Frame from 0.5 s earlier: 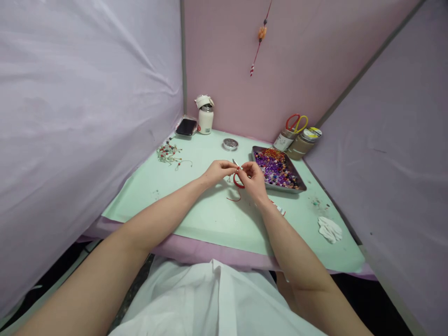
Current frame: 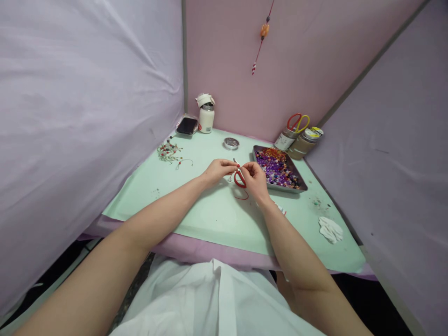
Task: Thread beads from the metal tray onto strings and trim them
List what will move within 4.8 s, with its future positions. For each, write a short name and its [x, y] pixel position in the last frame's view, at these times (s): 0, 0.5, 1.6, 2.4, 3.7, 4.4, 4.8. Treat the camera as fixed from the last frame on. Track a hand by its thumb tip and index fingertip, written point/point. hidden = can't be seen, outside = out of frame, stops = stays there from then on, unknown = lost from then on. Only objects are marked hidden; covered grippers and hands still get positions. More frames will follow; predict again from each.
red string: [237, 172] [236, 171] [237, 172] [238, 171] [237, 170] [234, 160] [235, 152]
left hand: [239, 168]/[240, 167] [237, 165]/[237, 163] [240, 170]/[239, 169] [238, 168]/[237, 168] [236, 164]/[237, 163] [223, 151]/[221, 152] [211, 145]/[208, 146]

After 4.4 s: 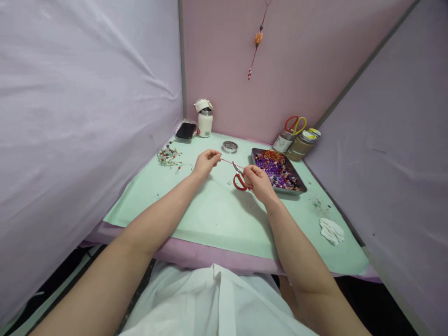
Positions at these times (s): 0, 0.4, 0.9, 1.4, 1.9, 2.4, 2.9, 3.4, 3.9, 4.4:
red string: [232, 163] [234, 156] [238, 156] [232, 166] [228, 181] [210, 172] [208, 171] stops
left hand: [222, 155]/[220, 156] [210, 149]/[207, 151] [205, 150]/[204, 150] [199, 165]/[204, 163] [218, 159]/[220, 157] [241, 168]/[240, 171] [241, 172]/[238, 174] [241, 172]/[238, 174] [237, 170]/[234, 173] [236, 171]/[234, 173]

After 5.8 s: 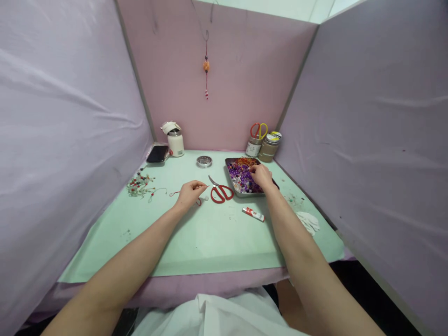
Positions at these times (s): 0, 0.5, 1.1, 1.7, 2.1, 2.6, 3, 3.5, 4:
right hand: [253, 172]/[249, 171] [257, 180]/[255, 180] [253, 185]/[251, 186] [212, 179]/[212, 177] [210, 185]/[211, 181] stops

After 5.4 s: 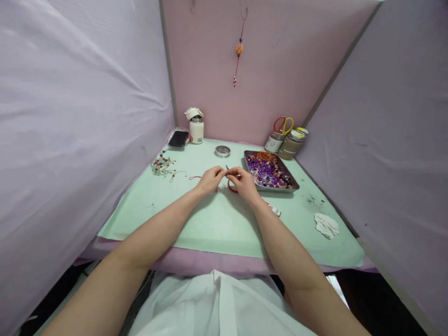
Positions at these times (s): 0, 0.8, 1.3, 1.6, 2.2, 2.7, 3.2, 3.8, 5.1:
red string: [199, 177] [235, 167] [227, 174] [226, 175] stops
right hand: [228, 175]/[227, 175] [270, 160]/[268, 161] [268, 161]/[269, 158] [230, 174]/[228, 170] [230, 175]/[228, 177] [230, 175]/[230, 177] [230, 175]/[230, 178] [229, 176]/[229, 179] [229, 178]/[226, 179]

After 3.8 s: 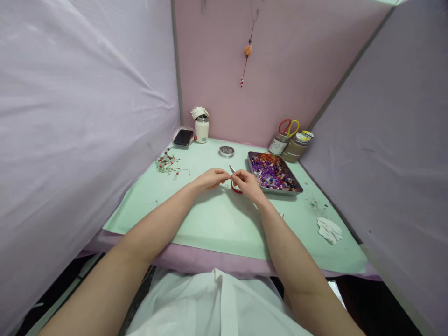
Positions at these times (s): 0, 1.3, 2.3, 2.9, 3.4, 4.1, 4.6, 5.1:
left hand: [233, 176]/[230, 179] [227, 176]/[227, 178] [231, 176]/[232, 178] [234, 177]/[237, 176] [233, 175]/[234, 176] [233, 176]/[234, 178] [232, 172]/[233, 172] [229, 170]/[230, 170]

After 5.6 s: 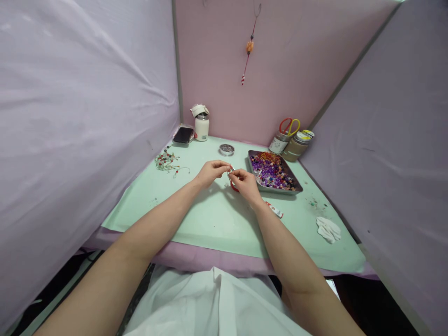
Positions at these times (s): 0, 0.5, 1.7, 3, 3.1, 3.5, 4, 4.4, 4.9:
red string: [230, 173] [236, 167] [215, 192] [227, 177] [227, 177] [227, 178] [231, 178] [238, 174] [239, 175]
left hand: [230, 168]/[231, 168] [222, 160]/[223, 161] [228, 168]/[225, 170] [228, 166]/[229, 166] [228, 166]/[229, 166] [230, 168]/[231, 168] [232, 175]/[235, 175] [235, 180]/[236, 180] [236, 180]/[238, 181]
right hand: [231, 175]/[230, 178] [252, 169]/[250, 169] [216, 186]/[212, 187] [229, 177]/[230, 182] [229, 176]/[230, 182] [230, 171]/[231, 177] [233, 172]/[233, 171] [258, 159]/[259, 161] [260, 160]/[262, 164]

